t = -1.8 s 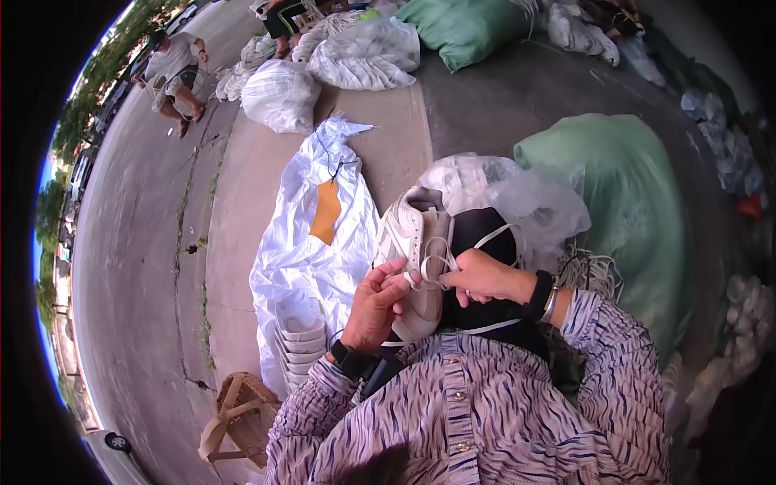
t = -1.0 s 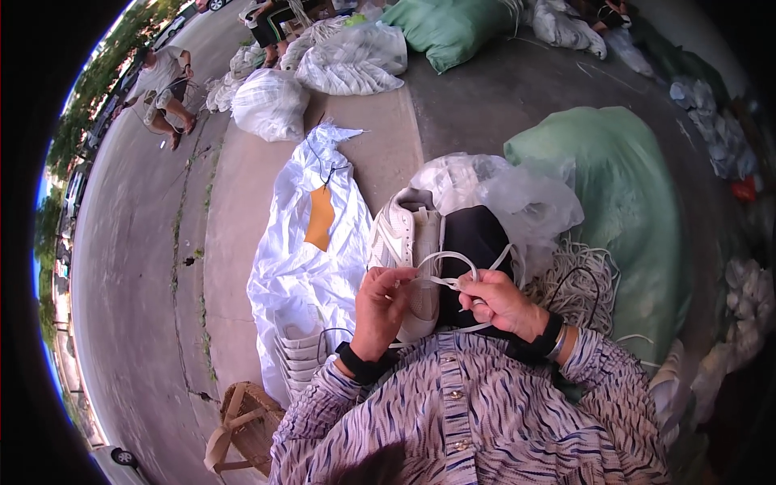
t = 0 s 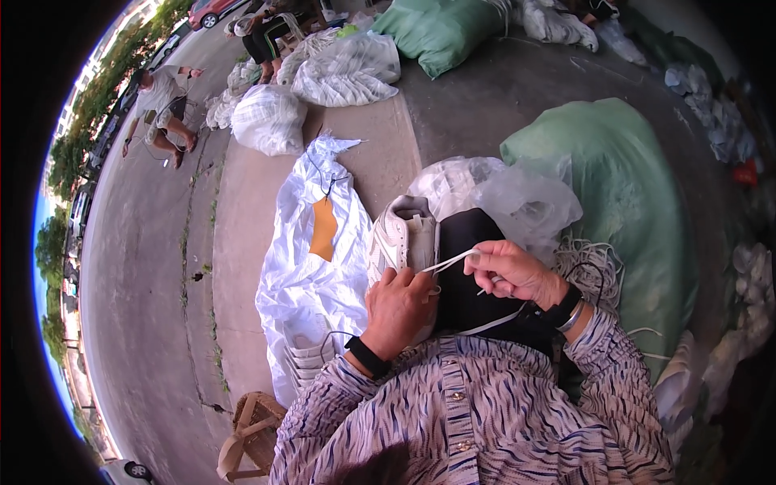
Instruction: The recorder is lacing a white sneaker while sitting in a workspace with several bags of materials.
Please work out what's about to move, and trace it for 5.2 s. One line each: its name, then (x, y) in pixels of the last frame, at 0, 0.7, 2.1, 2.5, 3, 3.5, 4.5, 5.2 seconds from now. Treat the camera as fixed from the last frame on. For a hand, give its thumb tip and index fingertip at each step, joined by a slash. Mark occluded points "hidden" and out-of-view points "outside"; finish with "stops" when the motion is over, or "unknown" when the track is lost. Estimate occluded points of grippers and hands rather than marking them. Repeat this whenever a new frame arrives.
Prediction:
white sneaker: (407, 258) (405, 263) (410, 273) stops
white shoelace: (449, 262) (426, 202) (430, 251) (426, 258) (461, 257) (420, 284) stops
left hand: (430, 298)/(427, 289) (421, 305)/(402, 282) (414, 271)/(417, 266) (414, 278)/(417, 277) (346, 244)/(363, 270) (103, 314)/(104, 317) (393, 287)/(395, 294) (398, 281)/(401, 287)
right hand: (473, 258)/(471, 271) (435, 122)/(435, 142) (446, 226)/(457, 207) (447, 254)/(459, 230) (515, 220)/(522, 216) (610, 236)/(610, 251) (450, 240)/(446, 239) (452, 268)/(444, 264)

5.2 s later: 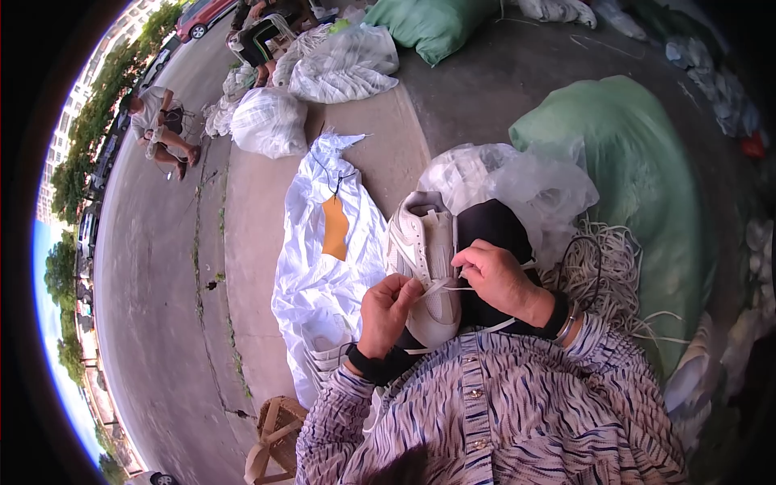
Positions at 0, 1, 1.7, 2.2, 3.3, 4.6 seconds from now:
white sneaker: (424, 269) (428, 261) (438, 234) (438, 243) (433, 265) (430, 268)
white shoelace: (436, 287) (443, 278) hidden hidden (438, 281) (429, 272)
left hand: (414, 282)/(417, 288) (419, 275)/(414, 279) (425, 261)/(425, 244) (443, 258)/(440, 254) (405, 208)/(417, 206) (235, 282)/(242, 273)
right hand: (468, 266)/(460, 262) (464, 261)/(458, 256) (451, 269)/(442, 261) (454, 256)/(452, 251) (451, 239)/(446, 235) (671, 167)/(664, 169)

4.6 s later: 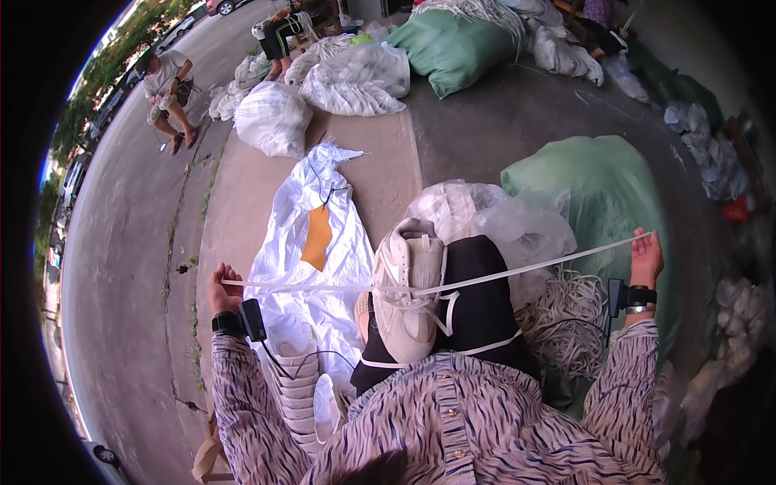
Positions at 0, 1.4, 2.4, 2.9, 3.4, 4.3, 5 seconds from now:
left hand: (213, 269)/(222, 261) (391, 281)/(392, 269) (337, 252)/(334, 249) (217, 256)/(215, 258) (249, 269)/(253, 268) (361, 277)/(370, 267) (385, 294)/(386, 301)
right hand: (648, 225)/(641, 226) (508, 239)/(505, 239) (467, 331)/(462, 325) (435, 281)/(431, 276) (502, 287)/(500, 264) (466, 277)/(461, 266) (442, 288)/(447, 287)

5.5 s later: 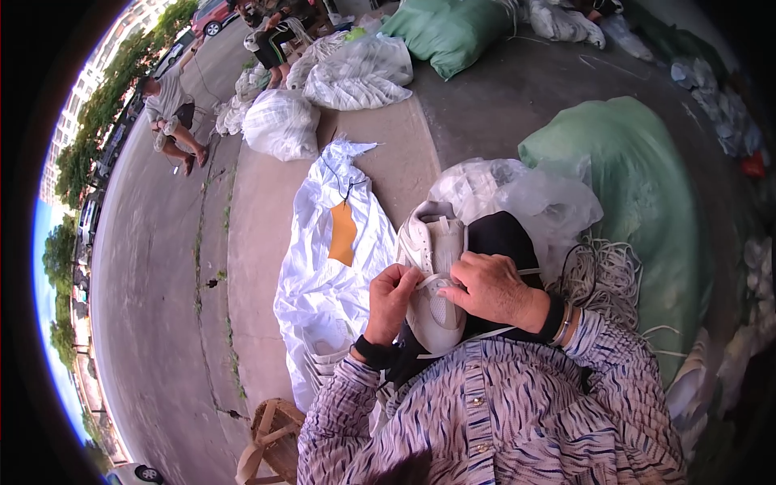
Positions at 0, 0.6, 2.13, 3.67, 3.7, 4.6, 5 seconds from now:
white shoelace: (434, 281) (444, 281) (483, 301) (463, 267) (465, 268) (459, 279) (461, 274)
left hand: (417, 272)/(421, 282) (421, 273)/(415, 280) (454, 265)/(458, 244) (457, 230)/(477, 239) (432, 220)/(456, 231) (439, 299)/(443, 282) (432, 289)/(434, 281)
right hand: (451, 285)/(464, 279) (468, 285)/(471, 285) (462, 265)/(461, 258) (507, 188)/(498, 200) (518, 185)/(509, 197) (487, 293)/(484, 292) (501, 245)/(496, 246)

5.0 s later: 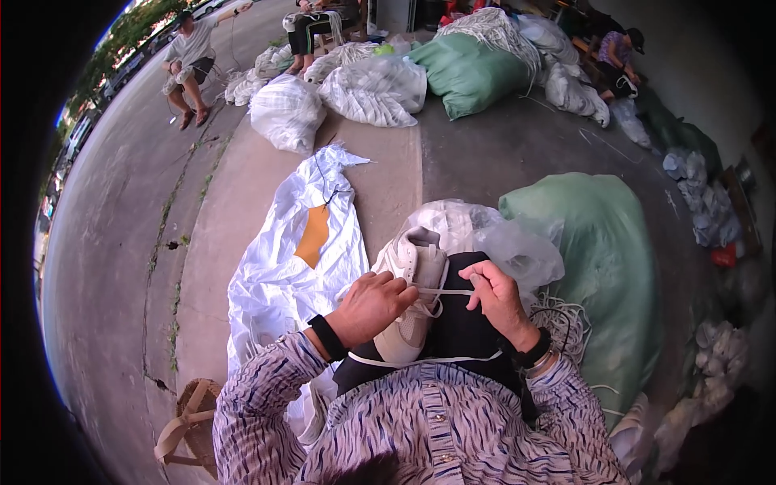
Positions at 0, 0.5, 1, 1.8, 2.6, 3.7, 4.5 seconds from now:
white shoelace: (428, 296) (433, 294) (413, 298) (422, 294) (416, 289) (398, 296) (404, 297)
left hand: (398, 304)/(401, 297) (419, 290)/(421, 276) (386, 303)/(377, 303) (363, 261)/(362, 251) (313, 236)/(314, 230) (271, 263)/(281, 282) (375, 272)/(377, 281)
right hand: (471, 278)/(466, 278) (476, 274)/(475, 273) (466, 294)/(460, 294) (446, 295)/(447, 286) (463, 275)/(459, 272) (439, 289)/(441, 290) (436, 296)/(434, 297)

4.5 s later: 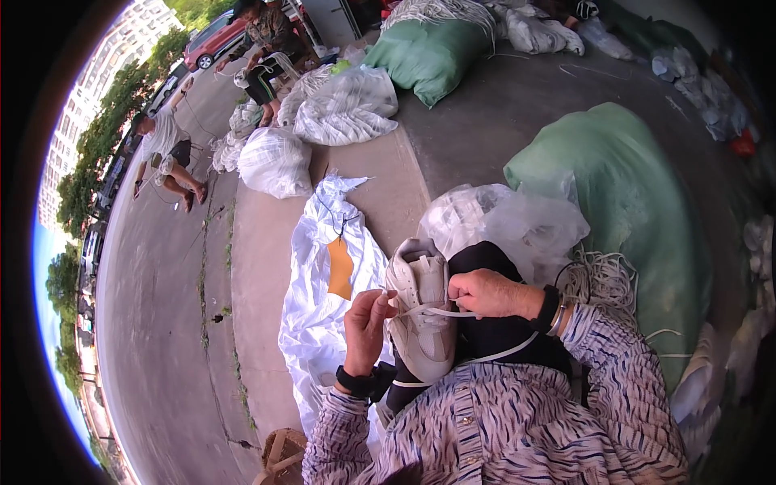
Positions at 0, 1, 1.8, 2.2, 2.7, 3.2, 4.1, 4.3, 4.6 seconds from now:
white sneaker: (422, 309) (420, 306) (415, 322) (419, 324) (424, 328) (413, 316) (425, 311) stops
white shoelace: (426, 312) (431, 307) (441, 302) (448, 303) hidden hidden (445, 308) stops
left hand: (388, 299)/(395, 304) (410, 301)/(411, 310) (423, 289)/(429, 273) (425, 297)/(419, 291) (438, 287)/(436, 281) (400, 280)/(404, 284) (415, 296)/(414, 286) (414, 298)/(414, 291) (421, 300)/(420, 294)
right hand: (459, 299)/(457, 300) (461, 295)/(455, 296) (458, 288)/(451, 286) (454, 294)/(451, 290) (456, 291)/(451, 280) (434, 300)/(433, 294) (460, 269)/(449, 269) (457, 273)/(448, 272) (462, 267)/(451, 267)

